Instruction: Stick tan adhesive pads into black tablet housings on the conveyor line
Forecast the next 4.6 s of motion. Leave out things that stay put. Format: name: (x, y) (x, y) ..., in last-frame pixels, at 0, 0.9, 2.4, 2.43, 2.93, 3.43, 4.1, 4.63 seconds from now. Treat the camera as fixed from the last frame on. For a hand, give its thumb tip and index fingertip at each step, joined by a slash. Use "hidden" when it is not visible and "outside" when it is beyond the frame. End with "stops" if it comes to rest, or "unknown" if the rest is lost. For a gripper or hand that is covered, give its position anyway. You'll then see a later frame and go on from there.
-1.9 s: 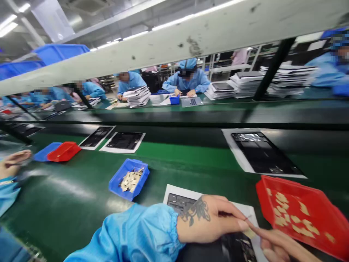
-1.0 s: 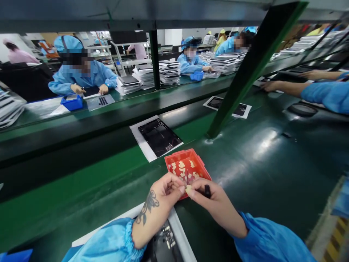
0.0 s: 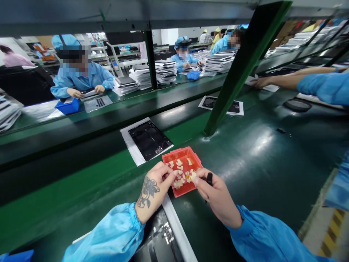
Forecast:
black tweezers: (209, 180) (205, 183) (202, 187) (202, 186) (204, 178) (204, 169) (193, 158) outside
small amber adhesive pad with thin wire: (178, 175) (180, 180) (178, 185) (175, 185) (154, 200) (123, 246) (100, 261) outside
tan backing paper piece: (193, 175) (186, 180) (186, 185) (187, 185) (190, 176) (185, 165) (178, 159) hidden
left hand: (175, 171)/(174, 179) (180, 179)/(181, 183) (173, 182)/(176, 186) (171, 182)/(174, 186) (151, 198)/(156, 195) (118, 242)/(128, 230) (93, 257)/(108, 240) outside/(86, 228)
right hand: (192, 176)/(197, 184) (189, 180)/(194, 190) (190, 184)/(192, 192) (190, 183)/(193, 192) (193, 174)/(191, 175) (192, 159)/(190, 167) (180, 153)/(180, 156) outside

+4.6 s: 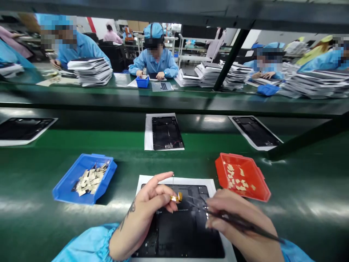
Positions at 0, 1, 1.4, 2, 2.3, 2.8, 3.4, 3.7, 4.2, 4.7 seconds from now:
black tweezers: (237, 222) (219, 194) (215, 187) (170, 173) (168, 169) (168, 171) stops
small amber adhesive pad with thin wire: (177, 197) (179, 209) (188, 200) (156, 187) (154, 183) stops
left hand: (172, 192)/(173, 175) (173, 207)/(182, 185) (166, 242)/(176, 222) (152, 207)/(160, 199) (150, 199)/(157, 191) (151, 200)/(156, 193) (150, 198)/(154, 196) (150, 200)/(154, 198) (150, 198)/(154, 198) (150, 202)/(153, 189)

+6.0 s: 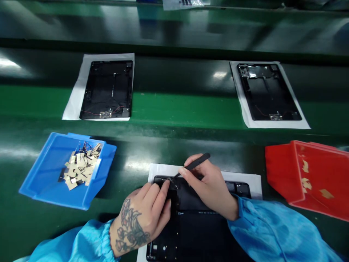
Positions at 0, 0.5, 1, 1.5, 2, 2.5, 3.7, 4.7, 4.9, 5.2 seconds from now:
black tweezers: (192, 165) (191, 166) (194, 172) (202, 178) (198, 173) (194, 176) (201, 170) (201, 173) stops
right hand: (182, 168)/(185, 167) (182, 168)/(185, 166) (182, 173)/(184, 173) (190, 179)/(189, 177) (186, 175)/(189, 173) (184, 179)/(187, 180) (189, 170)/(193, 169) (189, 173)/(191, 173) stops

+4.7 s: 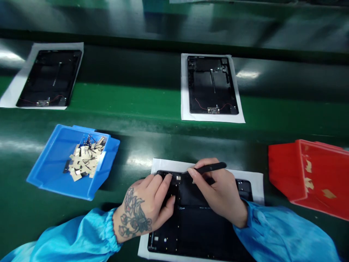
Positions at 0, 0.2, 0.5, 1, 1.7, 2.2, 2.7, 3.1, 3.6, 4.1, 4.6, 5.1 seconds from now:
black tweezers: (203, 170) (205, 172) (204, 171) (202, 168) (212, 168) (187, 176) (187, 172) (212, 172) (218, 180) (222, 183) (218, 177) (210, 175)
left hand: (171, 196)/(172, 175) (171, 196)/(173, 175) (171, 196)/(172, 174) (171, 196)/(172, 174) (171, 196)/(172, 175) (169, 196)/(172, 175) (170, 195)/(173, 176) (169, 196)/(173, 175) (168, 193)/(174, 176) (167, 190)/(173, 176) (169, 195)/(174, 175) (169, 195)/(173, 174)
right hand: (191, 169)/(194, 169) (192, 171)/(193, 171) (191, 171)/(194, 171) (190, 169)/(194, 168) (202, 172)/(196, 175) (182, 175)/(185, 183) (179, 174)/(185, 184) (193, 169)/(192, 184) (206, 171)/(196, 172) (205, 181)/(199, 170) (201, 179)/(202, 174) (196, 175)/(198, 172)

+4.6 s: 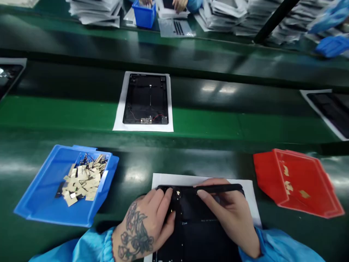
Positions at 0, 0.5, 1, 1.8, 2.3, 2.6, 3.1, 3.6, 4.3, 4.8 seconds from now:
black tweezers: (215, 188) (208, 186) (207, 183) (207, 182) (207, 186) (208, 187) (207, 196) (211, 202) (215, 187) (211, 197)
left hand: (171, 211)/(174, 188) (171, 211)/(173, 188) (171, 211)/(174, 188) (171, 212)/(173, 189) (170, 212)/(173, 189) (172, 212)/(176, 188) (172, 211)/(177, 188) (172, 211)/(178, 189) (171, 212)/(180, 195) (172, 213)/(179, 190)
right hand: (200, 191)/(201, 185) (196, 187)/(197, 184) (195, 186)/(197, 184) (194, 184)/(196, 183) (194, 187)/(196, 184) (194, 187)/(195, 184) (193, 193)/(194, 189) (198, 198)/(198, 194) (202, 187)/(202, 184) (198, 195)/(200, 192)

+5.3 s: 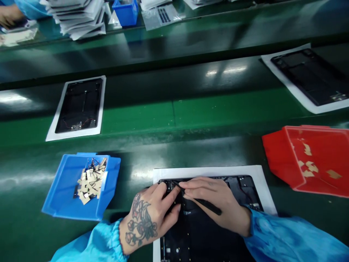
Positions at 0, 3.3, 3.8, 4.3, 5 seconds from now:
black tablet housing on white sheet: (80, 106) (16, 107) (28, 100) (47, 103) (211, 175)
left hand: (176, 204)/(180, 188) (69, 113)/(64, 119) (61, 111)/(57, 116) (80, 93)/(80, 96) (232, 220)/(232, 217)

